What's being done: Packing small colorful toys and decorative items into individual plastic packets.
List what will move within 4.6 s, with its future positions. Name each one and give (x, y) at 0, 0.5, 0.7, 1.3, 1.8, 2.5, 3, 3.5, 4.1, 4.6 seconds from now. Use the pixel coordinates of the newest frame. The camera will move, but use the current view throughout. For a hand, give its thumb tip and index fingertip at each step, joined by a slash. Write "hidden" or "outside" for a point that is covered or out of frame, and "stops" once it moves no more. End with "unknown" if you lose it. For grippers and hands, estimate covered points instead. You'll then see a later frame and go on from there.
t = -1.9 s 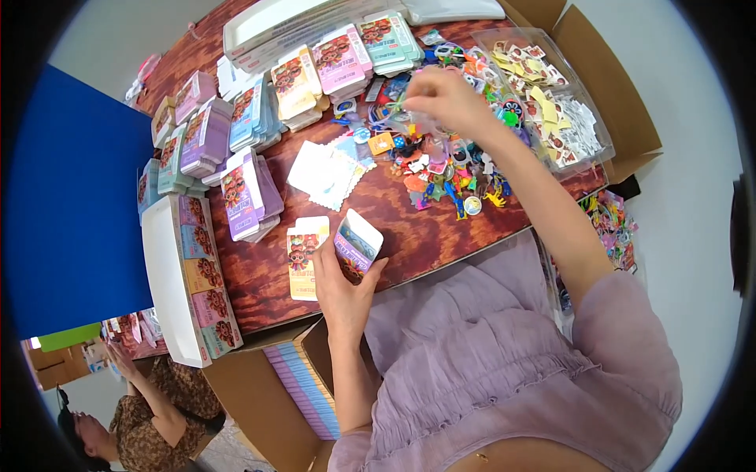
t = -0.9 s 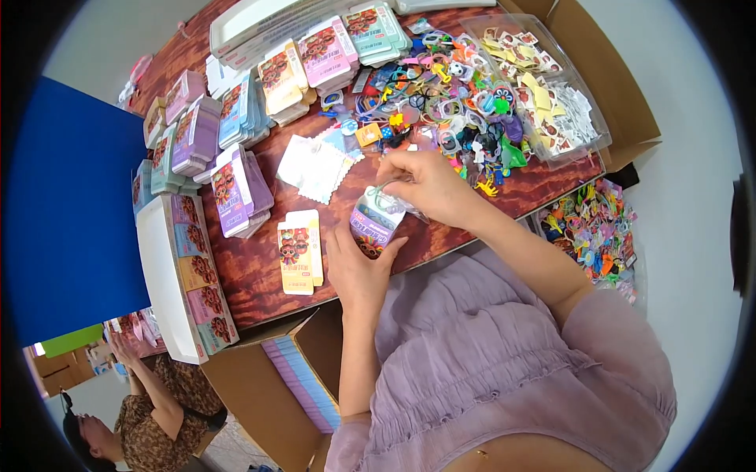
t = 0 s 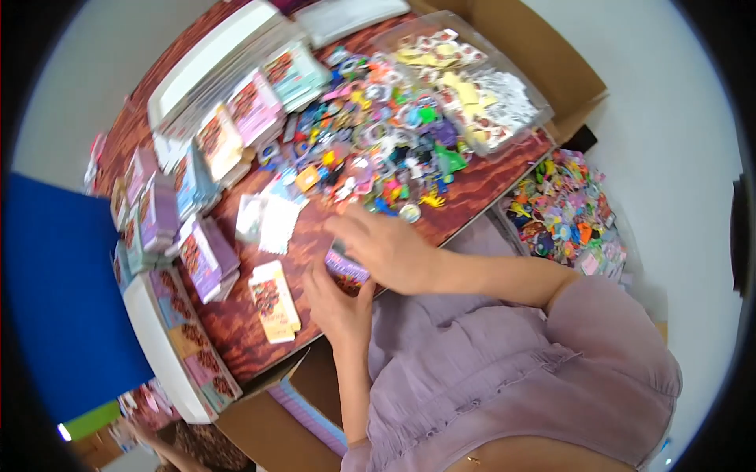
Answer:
purple printed toy box: (347, 267) (357, 253) (354, 254) (358, 256) (351, 261) (352, 263) (363, 253) (379, 248) (351, 269) (340, 268)
white paper slip and sticker: hidden hidden hidden (510, 94) (513, 94) (478, 93) (510, 91) (402, 226) (344, 256) hidden
left hand: (369, 276)/(321, 255) (377, 262)/(332, 242) (379, 265)/(332, 244) (383, 272)/(339, 245) (377, 278)/(330, 251) (377, 279)/(330, 253) (385, 271)/(340, 243) (398, 268)/(351, 245) (374, 271)/(323, 259) (369, 267)/(316, 262)
right hand: (352, 253)/(328, 227) (390, 230)/(362, 206) (492, 105)/(486, 99) (504, 89)/(506, 89) (506, 90)/(506, 89) (479, 98)/(482, 95) (505, 85)/(505, 84) (401, 216)/(397, 213) (351, 251)/(344, 246) (346, 255)/(331, 249)

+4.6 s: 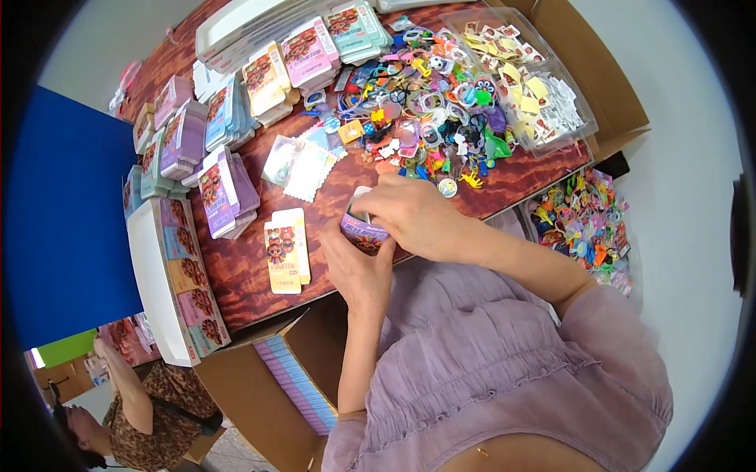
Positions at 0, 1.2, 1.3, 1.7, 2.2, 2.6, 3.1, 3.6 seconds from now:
purple printed toy box: (364, 228) (385, 209) (388, 209) (391, 222) (393, 234) (404, 239) (403, 245) (251, 274)
left hand: (393, 233)/(342, 217) (388, 241)/(354, 213) (387, 243)/(352, 214) (385, 245)/(350, 213) (383, 246)/(355, 218) (390, 251)/(364, 218) (386, 257)/(377, 226) (240, 279)/(224, 263)
right hand: (376, 214)/(364, 204) (394, 222)/(376, 208) (395, 218)/(380, 204) (403, 211)/(391, 187) (400, 222)/(393, 208) (402, 216)/(403, 211) (415, 228)/(405, 222) (313, 244)/(303, 216)

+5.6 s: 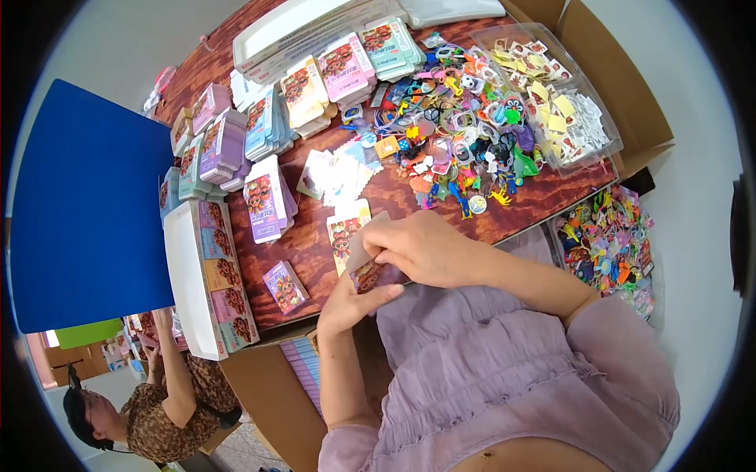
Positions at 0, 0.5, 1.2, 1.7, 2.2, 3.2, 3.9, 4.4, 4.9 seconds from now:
purple printed toy box: (372, 262) (399, 266) (409, 262) (420, 273) (364, 238) (364, 247) (388, 236) (383, 234) (426, 259)
picture card in clear sleeve: (314, 173) (314, 173) (314, 173) (314, 173) (314, 173) (376, 218) hidden hidden hidden
dark blue toy packet: hidden (381, 98) (381, 98) (381, 98) (381, 98) (381, 98) (382, 95) (393, 170) (439, 225)
left hand: (397, 288)/(386, 249) (386, 261)/(386, 240) (396, 272)/(364, 240) (402, 278)/(367, 238) (375, 266)/(334, 230) (380, 262)/(334, 231) (401, 256)/(357, 223) (397, 253)/(353, 220) (419, 284)/(403, 236)
right hand: (379, 257)/(384, 250) (399, 242)/(388, 235) (417, 238)/(411, 229) (417, 242)/(417, 236) (384, 212)/(381, 208) (382, 194)/(391, 192) (395, 101)/(384, 97) (409, 157)/(406, 152) (432, 227)/(426, 222)

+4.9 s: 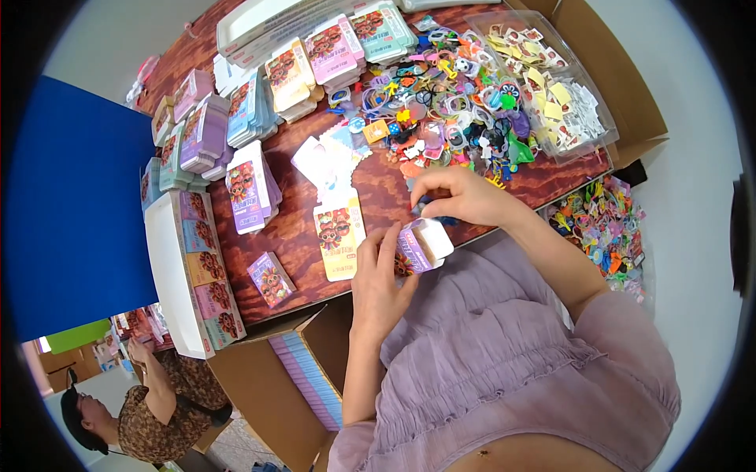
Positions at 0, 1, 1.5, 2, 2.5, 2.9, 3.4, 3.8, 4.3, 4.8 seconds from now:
purple printed toy box: (419, 248) (385, 240) (396, 235) (408, 220) (396, 222) (400, 219) (391, 221) (529, 187) (573, 151) (566, 150)
yellow-backed sticker: hidden hidden hidden hidden (560, 94) (558, 92) (575, 104) (586, 100) (596, 97) (570, 106)
yellow-backed sticker: hidden hidden hidden hidden hidden hidden (557, 112) (567, 106) (575, 107) (558, 119)
left hand: (412, 273)/(395, 224) (397, 259)/(365, 225) (403, 254)/(367, 220) (418, 244)/(380, 207) (414, 241)/(376, 207) (417, 239)/(382, 202) (410, 241)/(372, 206) (513, 217)/(515, 154) (566, 181)/(569, 117) (563, 184)/(560, 125)
right hand: (427, 214)/(420, 208) (399, 237)/(397, 230) (445, 151)/(441, 146) (417, 218)/(422, 211) (564, 100)/(563, 101) (555, 102)/(557, 105) (572, 111)/(570, 105) (576, 104)/(577, 102) (586, 99)/(586, 97) (561, 110)/(560, 104)

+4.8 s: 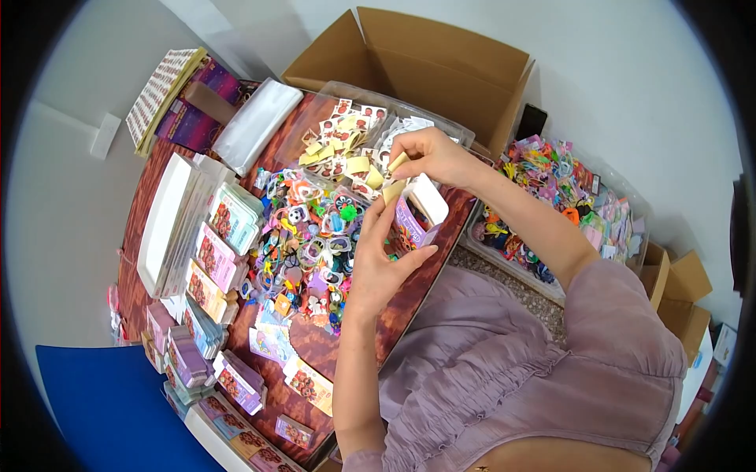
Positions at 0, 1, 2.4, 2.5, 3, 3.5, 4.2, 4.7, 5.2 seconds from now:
purple printed toy box: (417, 215) (402, 215) (358, 319) (365, 312) (424, 207) (415, 196) (344, 299) (321, 364) (322, 358)
yellow-backed sticker: (399, 162) hidden (434, 116) (433, 114) hidden hidden hidden (304, 353) (308, 345)
small white paper slip: hidden hidden (418, 128) (417, 126) (400, 162) (421, 135) (342, 281) hidden hidden
left hand: (434, 250)/(398, 195) (417, 245)/(384, 202) (381, 339)/(338, 310) (389, 330)/(345, 297) (438, 234)/(395, 182) (433, 222)/(390, 181) (372, 292)/(319, 283) (346, 351)/(301, 362) (349, 350)/(304, 361)
right hand: (393, 176)/(390, 170) (426, 135)/(419, 135) (419, 124)/(420, 126) (417, 123)/(419, 125) (403, 155)/(408, 158) (419, 124)/(426, 132) (349, 276)/(344, 268) (314, 359)/(296, 351) (312, 346)/(306, 338)

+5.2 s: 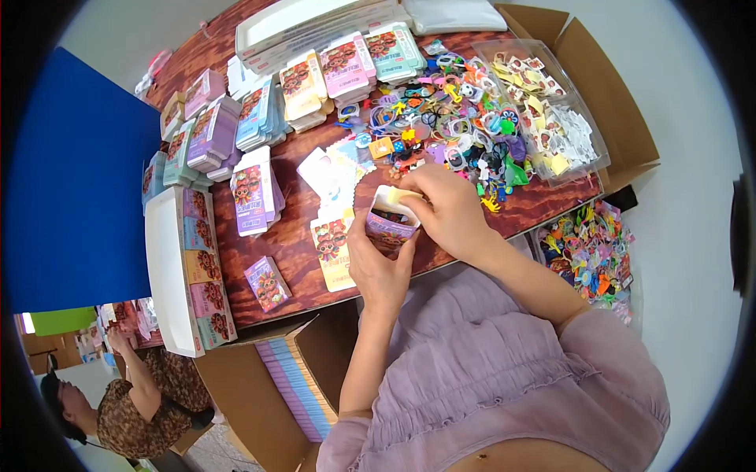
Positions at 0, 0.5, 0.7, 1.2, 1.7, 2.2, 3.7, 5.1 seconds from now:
purple printed toy box: (391, 222) (383, 227) (380, 229) (417, 251) (421, 256) (420, 262) (254, 283) (254, 283)
purple printed toy box: (250, 195) (250, 195) (250, 195) (250, 195) (250, 195) (250, 195) (243, 193) (400, 256)
left hand: (409, 235)/(362, 214) (405, 240)/(358, 219) (404, 239)/(355, 221) (407, 260)/(388, 228) (410, 264)/(383, 229) (410, 267)/(396, 234) (278, 206)/(219, 192) (378, 262)/(368, 238)
right hand: (406, 200)/(409, 188) (396, 219)/(395, 212) (403, 228)/(394, 211) (428, 220)/(417, 218) (418, 228)/(420, 228) (434, 241)/(422, 234) (338, 197)/(336, 188) (414, 231)/(405, 226)

